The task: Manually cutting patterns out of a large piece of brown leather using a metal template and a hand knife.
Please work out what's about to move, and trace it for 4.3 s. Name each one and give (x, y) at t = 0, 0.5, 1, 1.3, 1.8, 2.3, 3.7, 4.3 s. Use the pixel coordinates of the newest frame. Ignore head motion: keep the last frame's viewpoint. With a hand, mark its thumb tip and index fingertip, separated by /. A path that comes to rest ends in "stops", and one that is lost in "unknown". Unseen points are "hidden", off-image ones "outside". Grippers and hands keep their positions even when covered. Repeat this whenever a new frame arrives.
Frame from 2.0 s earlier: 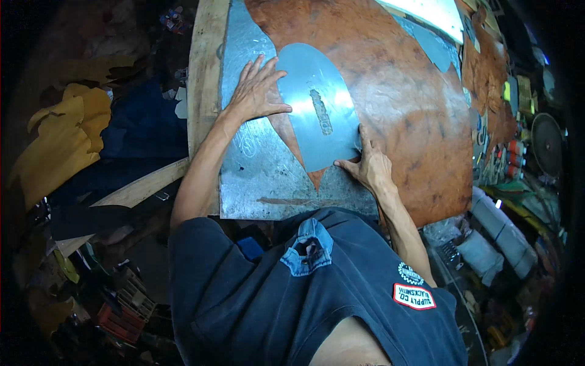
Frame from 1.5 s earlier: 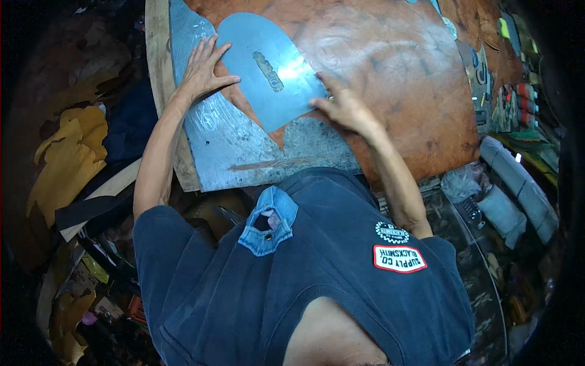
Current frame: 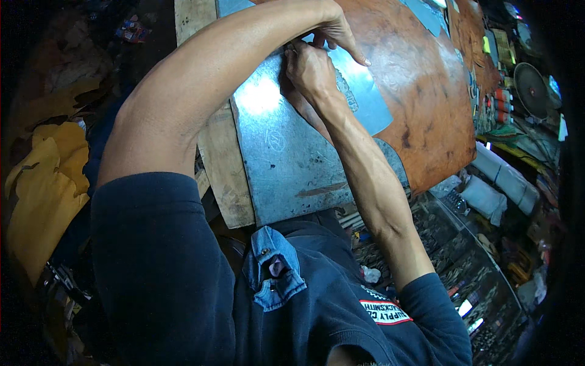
small hand knife: hidden hidden hidden hidden hidden (319, 110) (292, 79) (311, 81)
thin leather offcut strip: hidden hidden hidden hidden hidden (308, 111) (312, 111) (384, 205)
left hand: (364, 63)/(310, 48) (367, 50)/(321, 40) (363, 59)/(332, 49) (360, 67)/(338, 57) (326, 69)/(315, 52) (303, 85)/(304, 63) (306, 85)/(309, 58) (330, 82)/(313, 51)
right hand: (289, 52)/(291, 46) (289, 48)/(290, 44) (289, 52)/(289, 47) (290, 56)/(290, 52) (311, 86)/(311, 80) (330, 120)/(328, 112) (312, 141)/(312, 117) (391, 228)/(396, 216)

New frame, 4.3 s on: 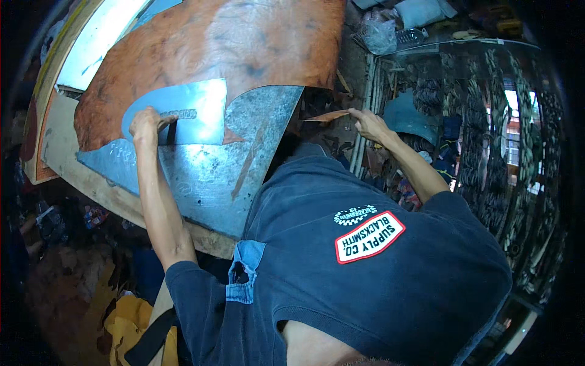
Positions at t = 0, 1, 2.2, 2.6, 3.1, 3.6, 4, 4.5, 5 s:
small hand knife: (171, 132) (126, 142) (121, 133) (121, 127) (125, 116) (144, 96) (201, 84) (237, 76) (223, 146)
left hand: (176, 118)/(152, 119) (188, 119)/(145, 123) (186, 120)/(145, 123) (186, 120)/(144, 122) (185, 119)/(144, 122) (185, 117)/(144, 121) (183, 117)/(141, 120) (179, 124)/(143, 125) (189, 125)/(164, 121)
right hand: (359, 122)/(351, 110) (123, 138)/(121, 143) (119, 130)/(119, 132) (120, 121)/(118, 124) (126, 111)/(124, 112) (145, 95)/(142, 95) (206, 80)/(207, 77) (238, 76)/(237, 75) (230, 135)/(222, 141)

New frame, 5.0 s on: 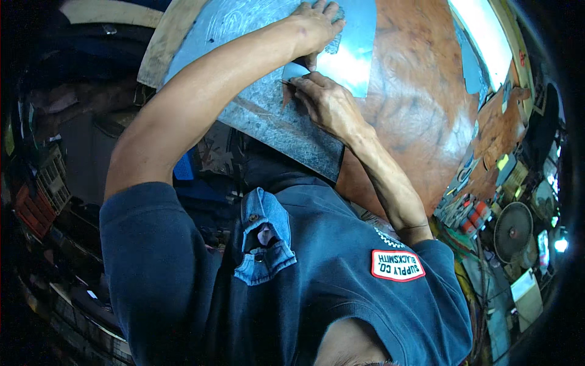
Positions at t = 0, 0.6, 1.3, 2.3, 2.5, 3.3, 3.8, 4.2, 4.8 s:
arch-shaped metal template: (343, 50) (343, 50) (343, 50) (344, 32) (340, 27) (327, 52) outside stops
small hand knife: (291, 83) (329, 89) (367, 100) (374, 102) (370, 96) (342, 143) (432, 179) hidden hidden
arch-shaped brown leather piece: hidden hidden hidden hidden hidden (294, 106) (385, 109) (376, 116) (363, 82)
left hand: (325, 45)/(340, 19) (307, 63)/(341, 19) (303, 67)/(342, 20) (308, 54)/(292, 31) (306, 39)/(304, 32) (296, 35)/(306, 37) (298, 17)/outside (400, 89)/(404, 78) (368, 66)/(363, 62)
right hand: (303, 95)/(296, 83) (343, 101)/(332, 85) (378, 105)/(371, 96) (368, 100)/(376, 88) (372, 83)/(371, 81) (341, 132)/(343, 126) (430, 177)/(432, 174) (440, 164)/(449, 162) (455, 164)/(459, 164)

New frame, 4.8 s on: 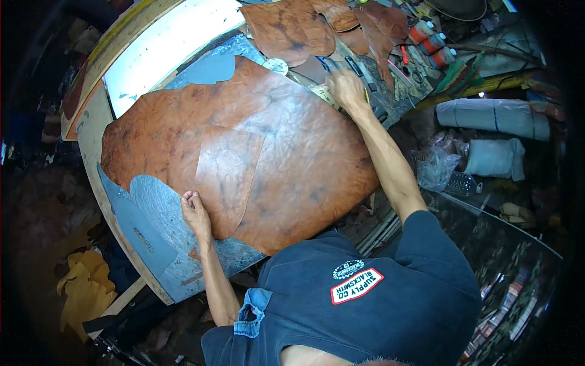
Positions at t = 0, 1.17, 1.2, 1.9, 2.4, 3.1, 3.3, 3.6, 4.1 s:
arch-shaped brown leather piece: (226, 178) (239, 178) stops
arch-shaped brown leather piece: (279, 32) (233, 127) (233, 127) (178, 178) (169, 182) (174, 177) (175, 177) (177, 181) (159, 215)
arch-shaped brown leather piece: hidden (306, 24) (304, 26) (304, 15) (300, 31) (299, 28) (298, 27) (313, 5) (260, 141)
left hand: (197, 193)/(196, 192) (221, 145)/(202, 137) (222, 147)/(204, 138) (174, 188)/(163, 179) (171, 207)/(161, 198) (171, 201)/(161, 196) (172, 199)/(161, 193) (171, 201)/(161, 193) (169, 231)/(157, 225)
right hand: (329, 82)/(334, 74) (320, 40)/(330, 43) (319, 42)/(330, 42) (323, 27)/(336, 23) (311, 26)/(330, 18) (313, 39)/(330, 33) (324, 31)/(331, 32) outside (305, 147)/(305, 127)

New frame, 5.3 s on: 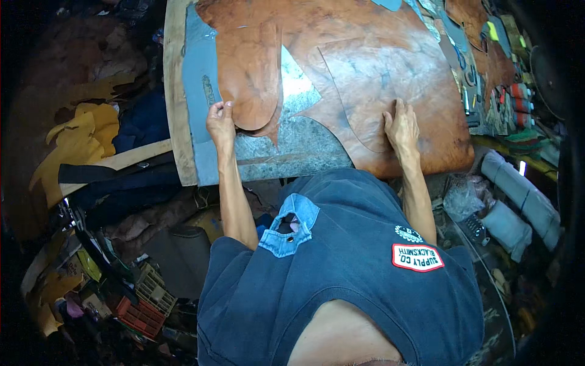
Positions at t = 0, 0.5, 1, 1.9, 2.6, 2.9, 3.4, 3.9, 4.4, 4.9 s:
arch-shaped brown leather piece: (249, 75) (258, 81) (248, 79) (262, 62) (304, 71) (316, 77) (323, 96) (302, 65) (297, 78) (289, 111)
left hand: (229, 101)/(228, 102) (237, 108)/(225, 105) (304, 109)/(292, 91) (253, 46)/(250, 33) (287, 67)/(303, 39) (289, 64)/(315, 38) (301, 66)/(322, 47) (273, 26)/(264, 6) (236, 61)/(236, 39) (263, 89)/(268, 80)
right hand: (383, 114)/(400, 100) (396, 103)/(403, 98) (411, 102)/(409, 96) (315, 78)/(329, 54) (334, 59)/(346, 35) (341, 62)/(350, 42) (353, 70)/(356, 56) (316, 80)/(320, 57) (371, 93)/(359, 73) (381, 101)/(373, 87)

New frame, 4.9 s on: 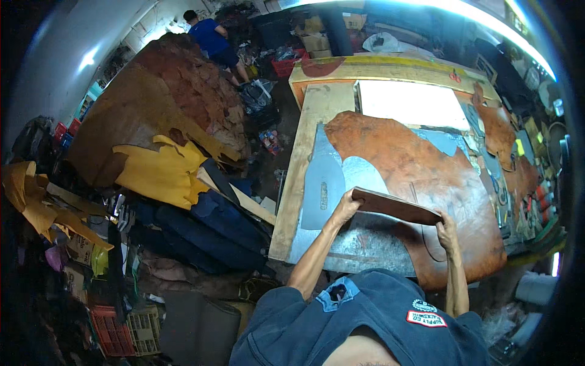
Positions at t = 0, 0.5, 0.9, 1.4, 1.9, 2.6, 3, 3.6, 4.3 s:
arch-shaped brown leather piece: hidden hidden hidden hidden hidden (426, 224) (430, 191) (443, 207) (457, 191)
arch-shaped brown leather piece: (395, 207) (415, 194) (475, 169) (497, 127) (496, 133) (494, 141) stops
left hand: (362, 204)/(368, 198) (375, 177)/(379, 171) (409, 208)/(402, 192) (404, 211)/(397, 198) (397, 212)/(391, 198) (421, 205)/(411, 191) (420, 181)/(416, 161) (417, 189)/(417, 177) (423, 185)/(418, 175)
right hand: (440, 222)/(435, 212) (450, 214)/(447, 203) (492, 199)/(494, 190) (498, 157)/(502, 153) (486, 217)/(485, 212) (438, 222)/(449, 211) (450, 204)/(447, 191) (466, 234)/(468, 227) (486, 210)/(485, 201)

